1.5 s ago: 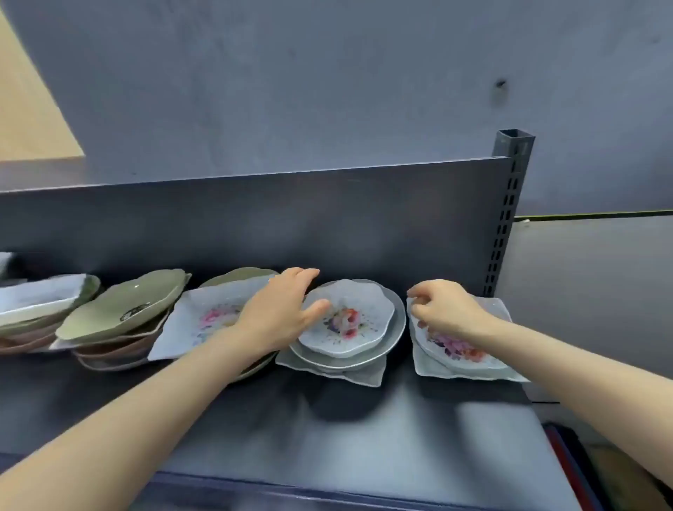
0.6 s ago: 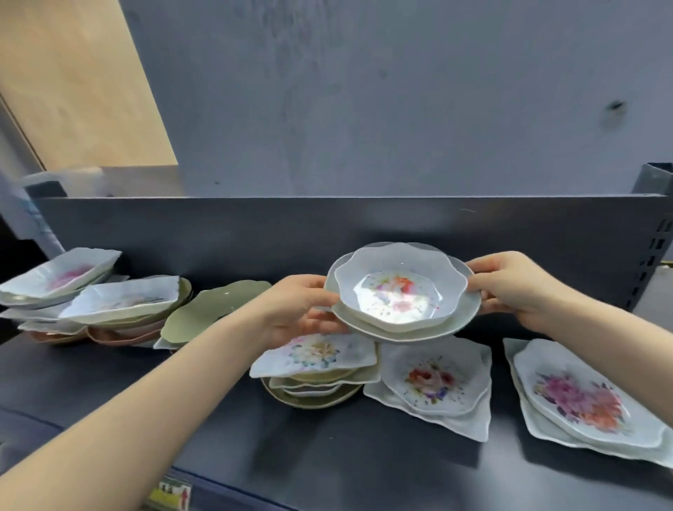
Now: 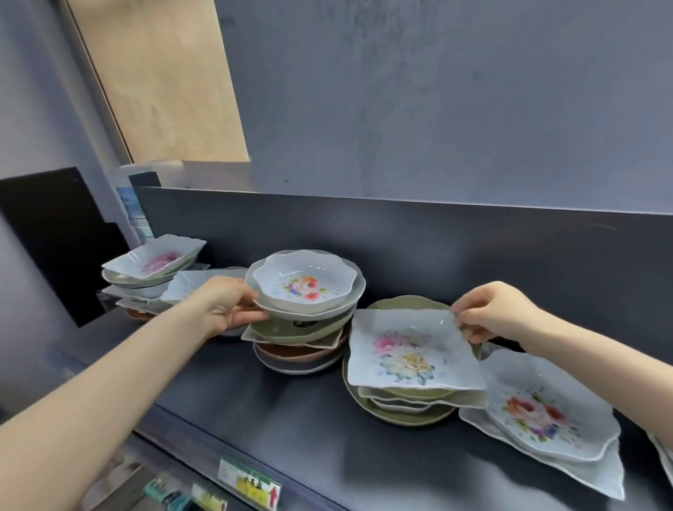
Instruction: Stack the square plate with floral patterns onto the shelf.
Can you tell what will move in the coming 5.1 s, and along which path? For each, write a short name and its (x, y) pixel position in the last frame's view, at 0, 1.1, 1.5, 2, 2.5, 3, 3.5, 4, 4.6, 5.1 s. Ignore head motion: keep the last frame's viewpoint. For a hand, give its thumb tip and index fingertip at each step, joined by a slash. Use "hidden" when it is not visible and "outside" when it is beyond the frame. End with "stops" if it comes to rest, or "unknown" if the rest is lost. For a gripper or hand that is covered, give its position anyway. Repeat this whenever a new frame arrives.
white scalloped plate with multicolored bouquet: (305, 281) (294, 293) stops
pale gray round plate: (305, 293) (289, 311) stops
square plate with yellow and pink flowers: (412, 350) (599, 313) outside outside outside outside outside stops
white scalloped plate with pink and orange flowers: outside outside outside outside outside (574, 332) (546, 326) (517, 323) (505, 334) (545, 358)
white scalloped plate with multicolored bouquet: (545, 409) (545, 409) (545, 409) (545, 409) (545, 409) (545, 409) (545, 409) (547, 411) outside (572, 353)
left hand: (252, 307)/(262, 294) (443, 282)/(457, 264) (610, 350)/(623, 334) (650, 407)/(664, 398) (610, 346)/(617, 360) (483, 299)/(498, 301) (461, 305)/(473, 304) (434, 307)/(446, 304) (429, 309)/(440, 309) (469, 336)/(479, 335)
right hand: (465, 317)/(455, 319) outside/(665, 315) outside outside outside outside outside (625, 397)/(623, 392) outside (661, 328)/(650, 319)

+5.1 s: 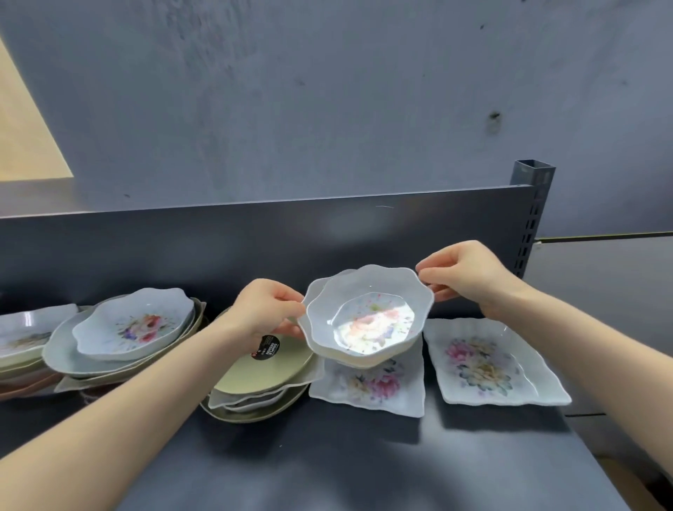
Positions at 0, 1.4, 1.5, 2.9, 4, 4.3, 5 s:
white scalloped plate with pink and orange flowers: (352, 321) (312, 317) (323, 314) (393, 341) (385, 367) (383, 370) hidden
white scalloped plate with multicolored bouquet: (369, 312) (327, 309) (335, 307) (394, 325) (380, 350) (378, 355) (380, 358)
square plate with yellow and pink flowers: (371, 379) (394, 365) (418, 350) (479, 366) stops
left hand: (297, 320)/(307, 316) (260, 311)/(268, 307) (271, 308)/(278, 304) (333, 312)/(339, 327) (370, 396)/(362, 390) (371, 396)/(369, 389) (254, 370)/(260, 340)
right hand: (423, 277)/(416, 273) (442, 310)/(427, 314) (472, 302)/(455, 307) (444, 315)/(429, 327) (395, 308)/(387, 311) (397, 311)/(389, 316) (345, 319)/(330, 324)

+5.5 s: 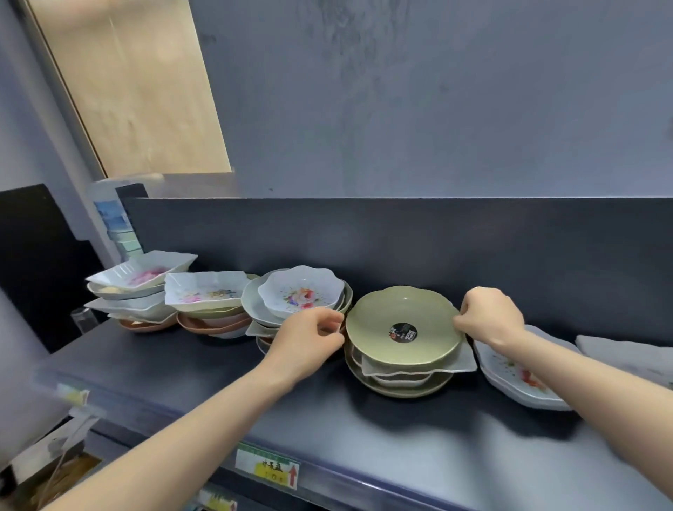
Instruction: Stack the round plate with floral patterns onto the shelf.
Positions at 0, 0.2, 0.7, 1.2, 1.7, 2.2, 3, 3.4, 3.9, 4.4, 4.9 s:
green scalloped plate with black sticker: (404, 326) (408, 319) (346, 280) (337, 279) (448, 294) (585, 320) (438, 289) (357, 273) (360, 269) (432, 282) (436, 303)
square plate with pink roses: (436, 363) (436, 363) (436, 363) (433, 345) (608, 354) outside outside stops
white scalloped plate with multicolored bouquet: (400, 379) (400, 379) (400, 379) (400, 379) (400, 379) (400, 379) (400, 379) (398, 351) (420, 338) (557, 326) (556, 360)
left hand: (338, 338)/(346, 318) (324, 317)/(331, 298) (324, 301)/(332, 292) (309, 296)/(315, 288) (400, 314)/(406, 307) (490, 339)/(500, 332) (379, 311)/(381, 300) (316, 293)/(321, 284) (325, 289)/(330, 280) (383, 302)/(390, 294) (384, 322)/(391, 311)
right hand: (473, 324)/(476, 326) (482, 288)/(476, 294) (468, 291)/(462, 304) (485, 339)/(475, 341) outside outside (552, 349)/(534, 348) (452, 336)/(445, 340) (480, 324)/(469, 326) (620, 339)/(601, 332) (608, 366)/(612, 359)

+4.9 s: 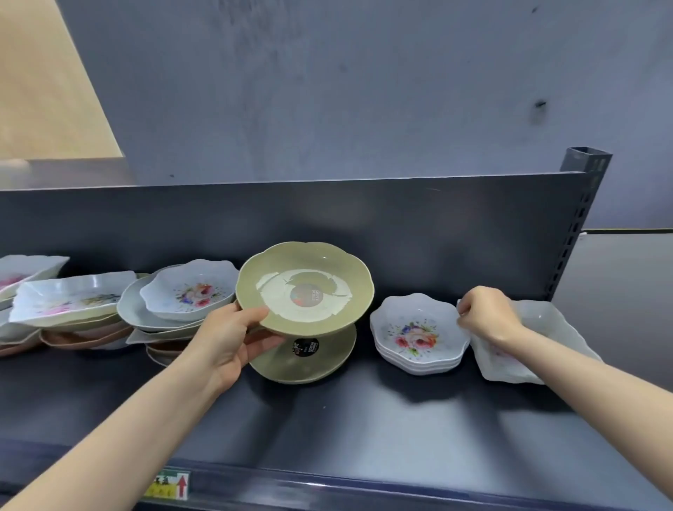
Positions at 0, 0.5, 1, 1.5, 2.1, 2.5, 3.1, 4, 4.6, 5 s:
green scalloped plate with black sticker: (305, 289) (302, 341) (317, 333) (312, 341) stops
white scalloped plate with multicolored bouquet: (419, 330) (400, 337) stops
square plate with pink roses: (21, 274) (21, 274) (21, 274) (21, 274) (21, 274) (21, 274) (2, 287) outside (73, 244) (132, 271)
square plate with yellow and pink flowers: (74, 297) (74, 297) (74, 297) (74, 297) (74, 297) (74, 297) (122, 311) (105, 259) (183, 304) (285, 377)
left hand: (270, 312)/(275, 301) (254, 359)/(238, 351) (281, 373)/(279, 363) (71, 419)/(90, 388) outside outside outside outside (33, 228)/(39, 230) (91, 254)/(92, 256)
right hand: (477, 325)/(477, 319) (454, 304)/(438, 299) (400, 300)/(383, 299) (237, 329)/(221, 327) outside (23, 283)/(12, 281) (80, 280)/(75, 281) (91, 211)/(90, 215) (151, 327)/(128, 332) (252, 451)/(254, 449)

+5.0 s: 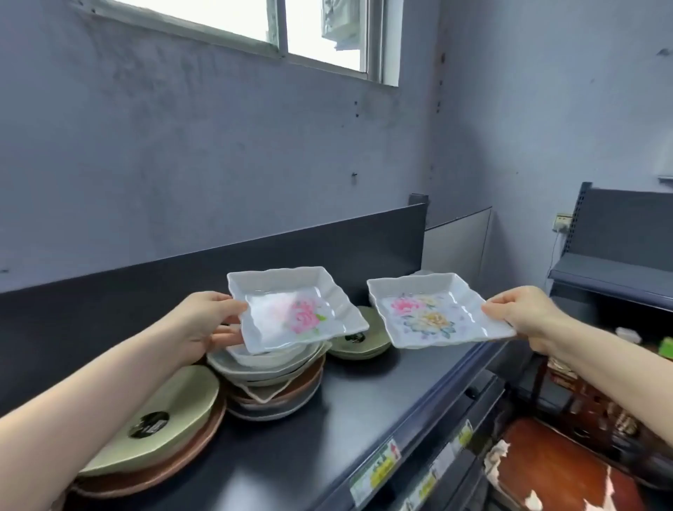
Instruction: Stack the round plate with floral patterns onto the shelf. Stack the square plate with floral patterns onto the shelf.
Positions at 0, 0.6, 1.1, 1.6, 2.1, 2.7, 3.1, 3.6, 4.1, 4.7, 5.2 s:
square plate with pink roses: (292, 309) (397, 294) (394, 280) (389, 287) (400, 292) (432, 268) (426, 289) (426, 282) stops
square plate with yellow and pink flowers: (434, 311) (507, 308) (489, 284) (446, 277) (428, 289) (455, 283) hidden hidden hidden hidden hidden
left hand: (247, 310)/(250, 311) (373, 293)/(376, 291) (375, 278)/(374, 277) (378, 286)/(376, 284) (401, 287)/(396, 286) (422, 265)/(416, 265) (413, 280)/(402, 274) (412, 290)/(395, 283) (411, 356)/(386, 349) outside (244, 441)/(227, 423)
right hand: (484, 312)/(480, 315) (552, 306)/(551, 309) (521, 273)/(520, 275) (471, 265)/(470, 268) (453, 278)/(456, 277) (457, 260)/(448, 254) (455, 277)/(452, 278) (438, 273)/(427, 263) (425, 310)/(410, 301) (387, 373)/(365, 365) (324, 323)/(306, 323)

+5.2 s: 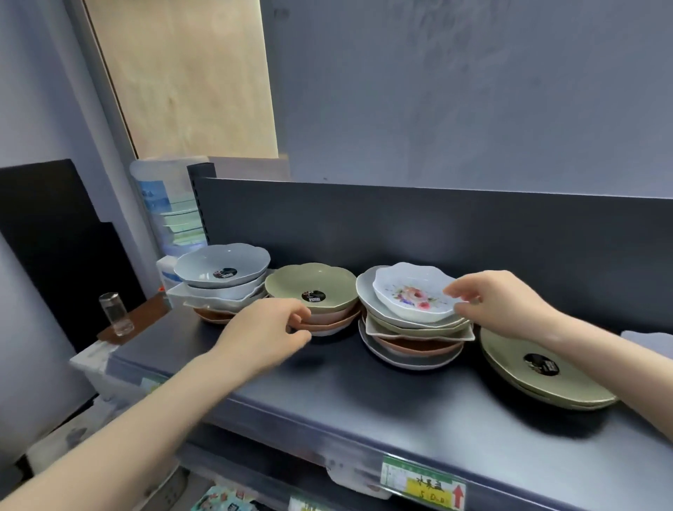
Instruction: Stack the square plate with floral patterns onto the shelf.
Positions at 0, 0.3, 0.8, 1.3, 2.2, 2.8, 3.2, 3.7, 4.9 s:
white scalloped plate with multicolored bouquet: (417, 293) (417, 293) (424, 299) (427, 284) outside outside outside outside outside
green scalloped plate with black sticker: (312, 288) (312, 288) (314, 296) (318, 283) (475, 300) (647, 374) (599, 358) (540, 334) (571, 352)
left hand: (306, 331)/(312, 315) (310, 271)/(315, 260) (288, 267)/(296, 262) (287, 238)/(300, 245) (430, 252)/(441, 250) (572, 344)/(579, 337) (547, 364)/(542, 351) (507, 345)/(489, 331) (539, 364)/(502, 349)
right hand: (459, 305)/(443, 294) (460, 280)/(449, 271) (463, 286)/(456, 284) (472, 261)/(464, 261) outside outside outside outside outside

